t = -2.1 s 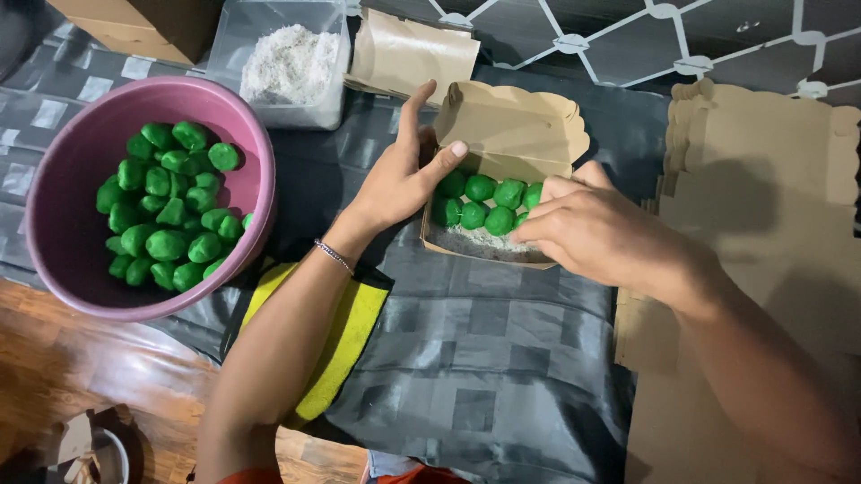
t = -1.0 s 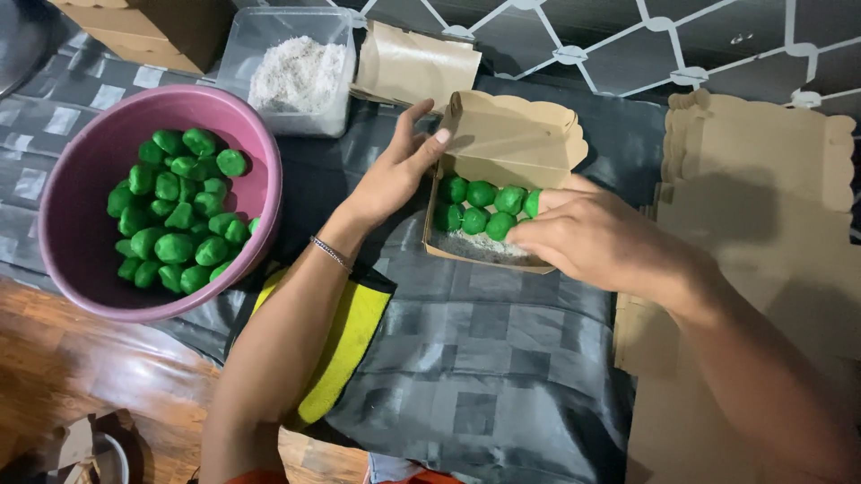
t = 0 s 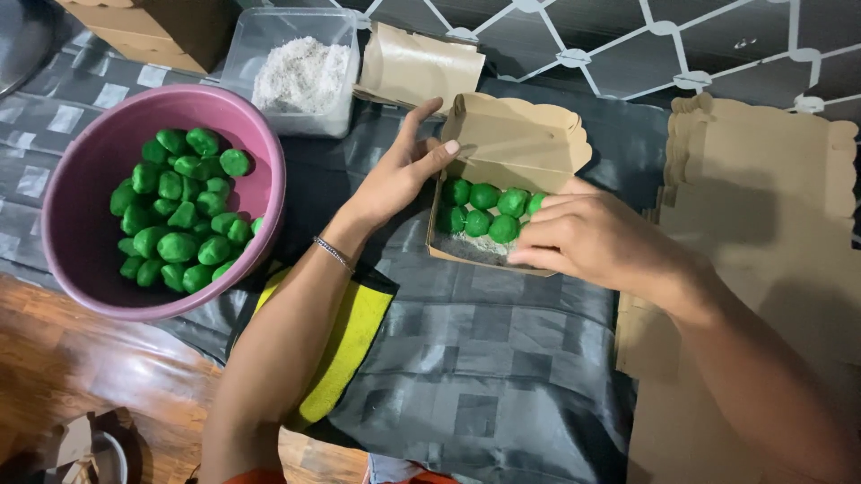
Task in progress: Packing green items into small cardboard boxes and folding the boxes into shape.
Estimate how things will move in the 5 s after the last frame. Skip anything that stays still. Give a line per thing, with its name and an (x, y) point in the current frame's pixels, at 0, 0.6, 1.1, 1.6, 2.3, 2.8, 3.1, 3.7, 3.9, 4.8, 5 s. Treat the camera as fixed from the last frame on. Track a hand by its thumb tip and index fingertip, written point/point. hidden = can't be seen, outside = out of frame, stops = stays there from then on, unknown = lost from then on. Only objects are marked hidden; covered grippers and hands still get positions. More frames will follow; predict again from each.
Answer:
yellow cloth with black trim: (336, 344) (336, 344) (336, 344) (336, 344) (336, 344) (336, 344) (336, 344) (304, 358) (303, 353) (309, 346) (310, 341)
left hand: (459, 146)/(443, 102) (461, 146)/(454, 111) (457, 144)/(449, 114) (457, 137)/(451, 111) (465, 153)/(452, 113) (461, 147)/(449, 112) (438, 130)/(434, 106) (347, 287)/(343, 277) (347, 292)/(323, 295) (349, 292)/(326, 293) (346, 289)/(336, 273)
right hand: (514, 251)/(523, 255) (521, 239)/(526, 242) (475, 224)/(480, 225) (467, 212)/(478, 217) (513, 241)/(533, 253) (489, 244)/(516, 250) (480, 245)/(521, 247) (357, 382)/(356, 341) outside/(295, 402) (283, 420)/(289, 405) (279, 420)/(299, 424)

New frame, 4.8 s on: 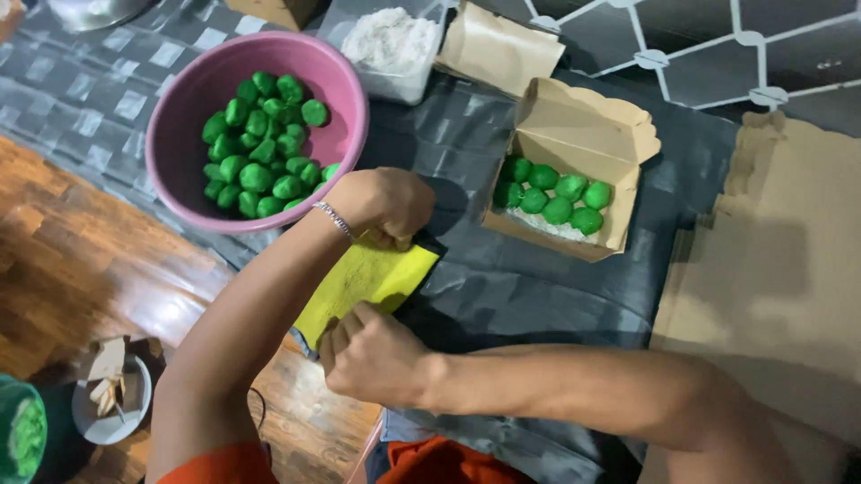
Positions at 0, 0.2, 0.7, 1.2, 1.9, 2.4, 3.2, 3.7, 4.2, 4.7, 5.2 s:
left hand: (399, 249)/(379, 245) (395, 247)/(387, 231) (394, 249)/(374, 242) (394, 241)/(382, 244) (402, 245)/(395, 231) (400, 245)/(387, 237) (404, 247)/(393, 230) (401, 241)/(386, 231) (407, 246)/(381, 247) (501, 160)/(486, 157) (518, 113)/(521, 109)
right hand: (332, 346)/(339, 333) (332, 341)/(348, 350) (355, 434)/(327, 361) (365, 444)/(317, 430) (389, 482)/(368, 465) (361, 396)/(335, 371) (359, 373)/(333, 323) (473, 390)/(391, 349) (420, 448)/(452, 447) (762, 126)/(782, 67) (680, 156)/(720, 107)

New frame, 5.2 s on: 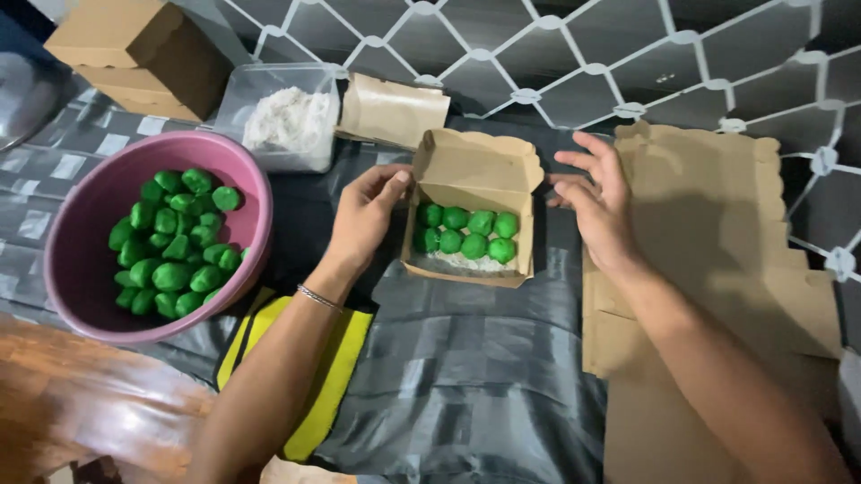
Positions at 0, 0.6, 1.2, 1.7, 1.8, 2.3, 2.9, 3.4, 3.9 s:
folded brown cardboard box with lid: (471, 215) (473, 209) (475, 214) (471, 234) (470, 234) (475, 221) (472, 194) (469, 191) (470, 186)
left hand: (409, 170)/(414, 164) (417, 186)/(412, 165) (405, 196)/(410, 177) (401, 209)/(416, 195) (415, 252)/(428, 191) (438, 269)/(441, 187) (431, 231)/(428, 166) (424, 223)/(424, 164) (423, 222)/(428, 164)
right hand: (559, 181)/(581, 135) (546, 181)/(564, 140) (551, 196)/(568, 145) (544, 206)/(547, 162) (539, 227)/(534, 167) (507, 276)/(518, 173) (503, 251)/(533, 154) (517, 235)/(524, 182) (522, 219)/(524, 187)

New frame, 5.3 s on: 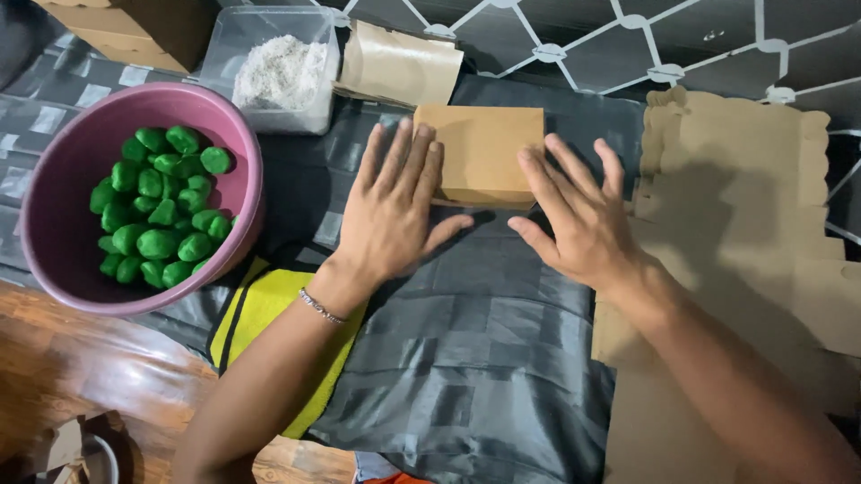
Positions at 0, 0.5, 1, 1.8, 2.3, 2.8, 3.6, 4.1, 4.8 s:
folded brown cardboard box with lid: (480, 156) (479, 155) (481, 154) (478, 158) (480, 153) (489, 135) (455, 108) (244, 20) outside
left hand: (485, 228)/(451, 145) (478, 221)/(449, 140) (461, 177)/(408, 101) (453, 206)/(413, 118) (441, 200)/(427, 150) (434, 169)/(423, 126) (413, 107)/(373, 97) unknown
right hand: (507, 226)/(516, 157) (500, 231)/(502, 175) (544, 178)/(560, 114) (508, 218)/(544, 127) (513, 217)/(543, 126) (524, 199)/(554, 124) (522, 239)/(536, 145) (500, 239)/(484, 196) (499, 236)/(479, 204)

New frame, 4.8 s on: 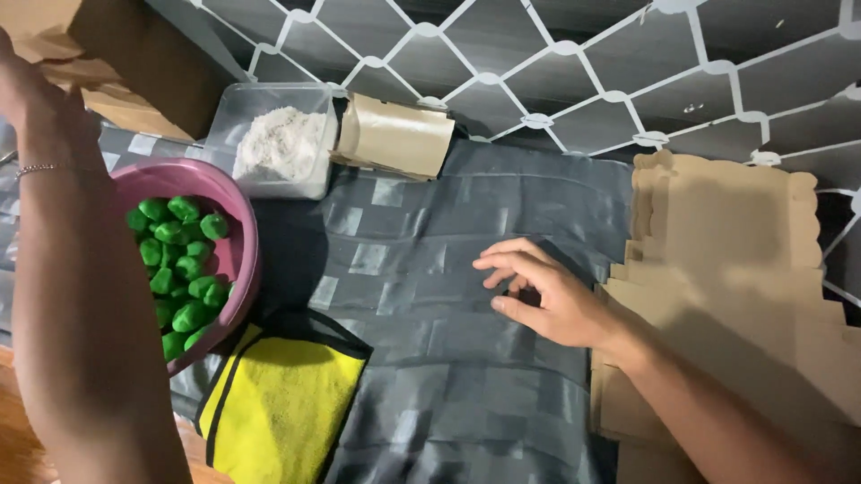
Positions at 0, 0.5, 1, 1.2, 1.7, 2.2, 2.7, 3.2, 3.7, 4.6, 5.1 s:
flat cardboard box blank: (729, 309) (729, 309) (729, 309) (729, 309) (729, 309) (729, 309) (729, 309) (727, 306) (727, 302) (726, 308) (755, 272)
left hand: outside/(38, 43) (144, 78)/(120, 76) (108, 92)/(121, 93) (109, 88)/(124, 96) (435, 357)/(432, 269) outside outside outside outside outside outside/(662, 415)
right hand: (497, 301)/(477, 269) (497, 297)/(475, 268) (496, 299)/(475, 271) (496, 300)/(474, 273) (537, 276)/(514, 244) outside/(434, 453) (604, 479)/(586, 442) (713, 437)/(711, 401) (748, 447)/(716, 404) (753, 441)/(739, 407) (840, 372)/(845, 357)

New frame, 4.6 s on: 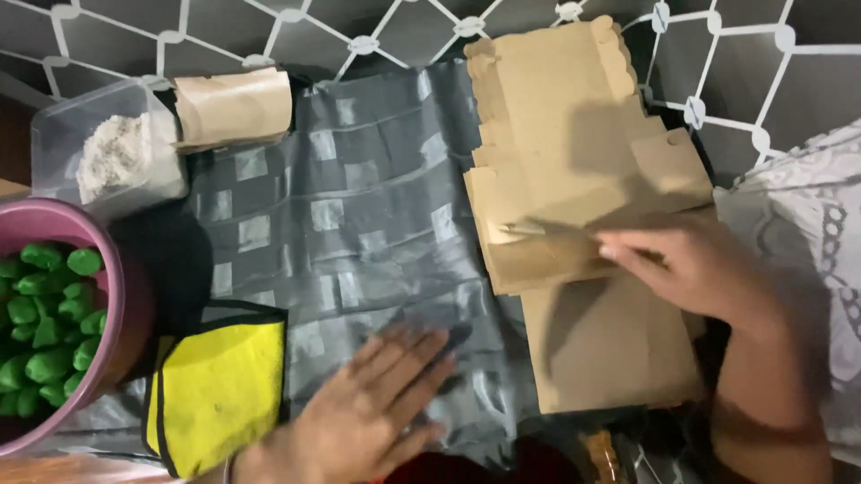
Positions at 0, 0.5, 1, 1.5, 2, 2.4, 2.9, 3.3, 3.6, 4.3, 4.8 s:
flat cardboard box blank: (572, 159) (580, 118) (488, 158) (396, 215) (399, 216) (405, 217) (402, 212) (410, 209) (405, 209) (403, 208) (395, 206)
left hand: (448, 430)/(452, 365) (543, 353)/(551, 269) (543, 355)/(518, 303) (493, 439)/(500, 425) (396, 335)/(366, 250) (395, 336)/(366, 251) (393, 329)/(365, 247) (395, 327)/(368, 246) stops
right hand: (610, 254)/(597, 233) (642, 168)/(644, 155) (470, 282)/(462, 271) (399, 328)/(388, 314) (388, 283)/(360, 219) (314, 165)/(302, 114) (310, 159)/(306, 107) (395, 133)/(411, 77) (402, 145)/(404, 82) (399, 141)/(411, 94) (383, 304)/(366, 236)

